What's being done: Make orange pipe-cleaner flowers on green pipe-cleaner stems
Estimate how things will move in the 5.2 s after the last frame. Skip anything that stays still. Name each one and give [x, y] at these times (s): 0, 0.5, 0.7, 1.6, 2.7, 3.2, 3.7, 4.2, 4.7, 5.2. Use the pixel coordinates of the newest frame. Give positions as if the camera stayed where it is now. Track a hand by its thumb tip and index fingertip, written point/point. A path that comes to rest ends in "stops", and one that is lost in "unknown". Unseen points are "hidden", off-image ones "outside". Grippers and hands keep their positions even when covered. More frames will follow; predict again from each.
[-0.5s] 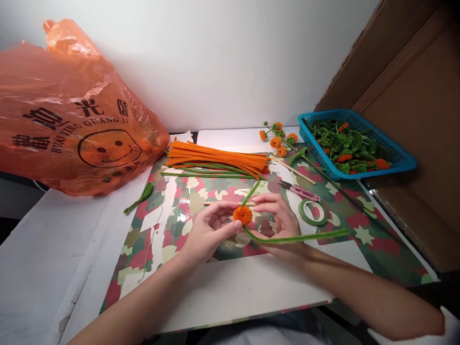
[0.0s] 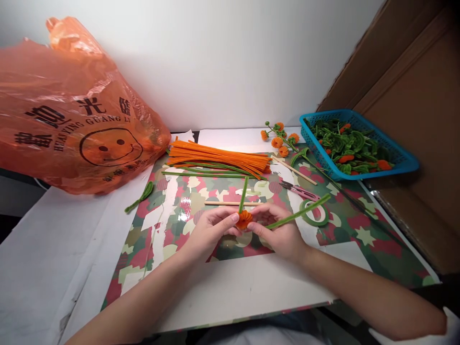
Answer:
orange pipe-cleaner flower with green stem: [244, 220] [244, 222] [244, 220] [243, 218] [242, 219] [245, 212] [243, 223] [248, 235] [243, 231] [244, 230]
left hand: [241, 216]/[246, 217] [243, 220]/[242, 225] [242, 216]/[245, 222] [240, 213]/[242, 223] [238, 211]/[244, 217] [239, 216]/[226, 191] [248, 231]/[254, 212] [251, 223]/[253, 229] [246, 215]/[247, 223] [246, 217]/[255, 223]
right hand: [248, 225]/[249, 216] [248, 225]/[250, 217] [247, 222]/[251, 214] [249, 218]/[253, 212] [251, 215]/[250, 223] [253, 211]/[252, 217] [249, 223]/[249, 223] [252, 224]/[253, 224] [250, 235]/[248, 234] [250, 238]/[252, 233]

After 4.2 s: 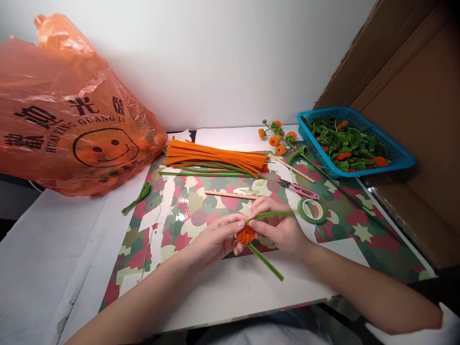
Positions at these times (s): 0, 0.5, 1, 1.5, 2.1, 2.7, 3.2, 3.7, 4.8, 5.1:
orange pipe-cleaner flower with green stem: [246, 234] [240, 230] [242, 229] [243, 224] [242, 224] [240, 222] [241, 226] [239, 224] [242, 220] [243, 221]
left hand: [248, 222]/[251, 228] [244, 214]/[245, 222] [244, 216]/[252, 222] [249, 227]/[258, 214] [250, 232]/[252, 206] [247, 230]/[248, 211] [248, 232]/[246, 220] [248, 230]/[248, 218] [245, 226]/[250, 211] [242, 226]/[253, 212]
right hand: [250, 223]/[251, 223] [247, 234]/[245, 233] [247, 237]/[249, 232] [251, 226]/[249, 224] [250, 228]/[249, 219] [248, 227]/[249, 224] [249, 225]/[247, 225] [247, 219]/[249, 225] [248, 218]/[250, 228] [248, 215]/[258, 230]

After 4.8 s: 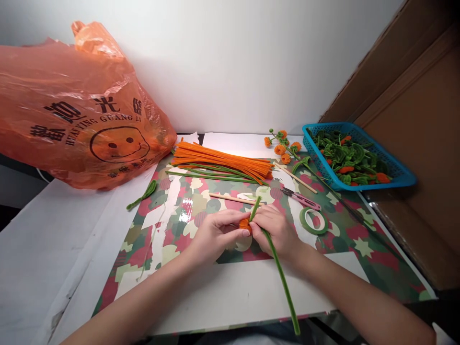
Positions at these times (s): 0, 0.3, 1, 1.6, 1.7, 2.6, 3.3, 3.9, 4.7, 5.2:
left hand: [248, 231]/[254, 216] [246, 231]/[257, 218] [247, 231]/[251, 224] [245, 237]/[265, 231] [246, 238]/[266, 235] [254, 230]/[253, 223] [251, 225]/[249, 224] [253, 233]/[254, 220] [249, 224]/[249, 225] [246, 219]/[247, 224]
right hand: [252, 223]/[253, 234] [252, 220]/[261, 236] [252, 222]/[261, 237] [253, 224]/[264, 234] [253, 224]/[267, 233] [254, 223]/[261, 239] [253, 222]/[247, 226] [252, 220]/[249, 213] [252, 222]/[248, 222] [250, 230]/[245, 229]

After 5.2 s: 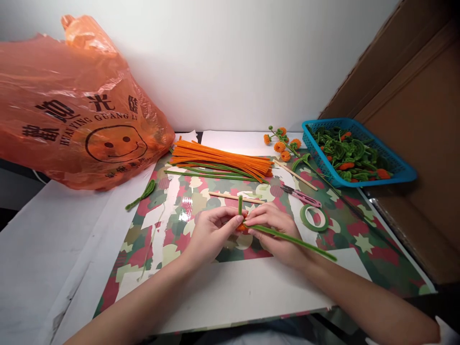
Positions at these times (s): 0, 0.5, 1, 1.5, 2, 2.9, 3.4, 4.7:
orange pipe-cleaner flower with green stem: [243, 226] [245, 227] [244, 227] [245, 223] [247, 219] [244, 216] [246, 218] [247, 239]
left hand: [246, 217]/[248, 222] [251, 221]/[251, 227] [250, 220]/[250, 224] [252, 225]/[255, 219] [242, 218]/[249, 217] [241, 213]/[245, 213] [242, 217]/[238, 222] [250, 222]/[253, 218]
right hand: [250, 228]/[246, 227] [249, 230]/[243, 234] [249, 230]/[244, 232] [257, 224]/[246, 225] [255, 221]/[252, 219] [256, 220]/[258, 215] [256, 218]/[250, 222] [247, 222]/[243, 216]

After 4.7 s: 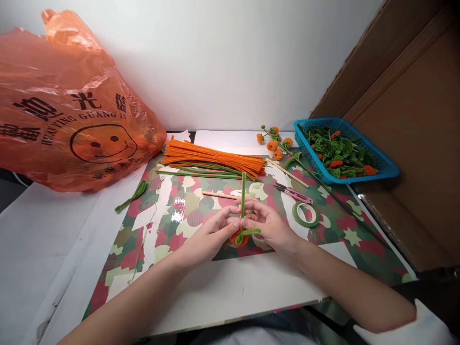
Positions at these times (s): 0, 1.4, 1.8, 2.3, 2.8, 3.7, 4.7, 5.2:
orange pipe-cleaner flower with green stem: [240, 237] [238, 220] [242, 222] [238, 213] [241, 225] [237, 215] [239, 225] [238, 233]
left hand: [243, 219]/[246, 216] [240, 217]/[237, 221] [245, 224]/[247, 224] [236, 212]/[237, 218] [233, 233]/[246, 234] [233, 223]/[239, 225] [238, 222]/[237, 233] [239, 220]/[242, 220]
right hand: [239, 220]/[236, 214] [243, 222]/[240, 227] [246, 225]/[251, 232] [246, 219]/[243, 220] [242, 222]/[247, 229] [241, 214]/[246, 227] [245, 218]/[233, 226] [236, 219]/[236, 211]

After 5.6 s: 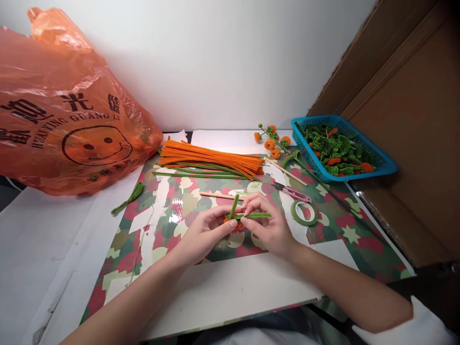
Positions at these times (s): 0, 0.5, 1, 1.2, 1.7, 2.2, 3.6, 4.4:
left hand: [240, 220]/[245, 216] [239, 226]/[239, 226] [237, 216]/[235, 226] [238, 220]/[238, 226] [237, 221]/[240, 228] [235, 222]/[239, 229] [235, 220]/[235, 221] [233, 221]/[231, 226]
right hand: [243, 219]/[247, 219] [248, 220]/[249, 221] [243, 234]/[234, 240] [238, 233]/[231, 239] [239, 230]/[234, 236] [238, 231]/[244, 236] [239, 223]/[241, 223] [244, 224]/[242, 231]

